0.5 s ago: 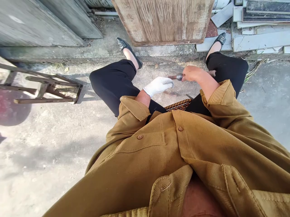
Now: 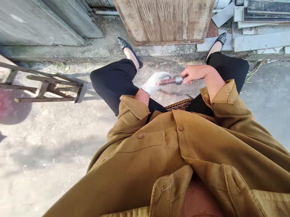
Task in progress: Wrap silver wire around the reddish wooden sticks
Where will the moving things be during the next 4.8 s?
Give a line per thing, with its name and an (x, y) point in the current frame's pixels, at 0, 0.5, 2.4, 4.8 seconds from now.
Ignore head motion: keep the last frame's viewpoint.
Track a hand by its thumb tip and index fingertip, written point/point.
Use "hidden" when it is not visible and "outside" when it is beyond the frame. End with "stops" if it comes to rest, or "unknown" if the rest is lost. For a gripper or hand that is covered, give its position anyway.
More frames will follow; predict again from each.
long reddish wooden stick: (180, 80) (181, 68) (178, 52) (163, 59)
silver wire coil: (179, 80) (180, 67) (176, 52) (145, 34)
right hand: (179, 87)/(184, 84) (179, 73)/(183, 72) (176, 61)/(182, 59) (163, 63)/(166, 63)

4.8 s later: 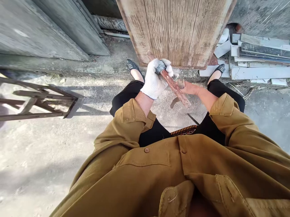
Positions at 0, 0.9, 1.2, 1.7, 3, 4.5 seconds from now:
long reddish wooden stick: (174, 87) (188, 94) (181, 83) (183, 73) (187, 87) (182, 91)
silver wire coil: (160, 67) (171, 81) (160, 71) (169, 79) hidden hidden
left hand: (152, 55)/(166, 64) (177, 82)/(175, 80) (160, 67)/(164, 72) (179, 78)/(177, 80) unknown
right hand: (172, 89)/(174, 87) (174, 96)/(179, 93) (173, 86)/(177, 86) (175, 70)/(176, 73) (187, 89)/(188, 89) (182, 96)/(181, 97)

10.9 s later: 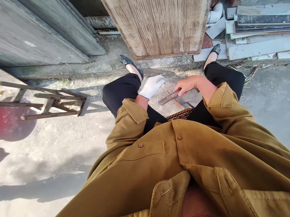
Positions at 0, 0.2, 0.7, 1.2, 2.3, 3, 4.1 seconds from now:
long reddish wooden stick: (176, 94) (177, 63) (180, 79) (174, 74) (175, 62) (171, 83) (172, 76)
left hand: (163, 81)/(164, 84) (164, 83)/(166, 86) (166, 86)/(168, 88) (164, 85)/(166, 88) (168, 94)/(170, 97) (166, 90)/(169, 90) (167, 85)/(168, 90)
right hand: (181, 95)/(176, 97) (177, 71)/(178, 72) (181, 83)/(179, 83) (173, 81)/(171, 80) (169, 66)/(170, 67) (173, 89)/(168, 87) (172, 84)/(170, 83)

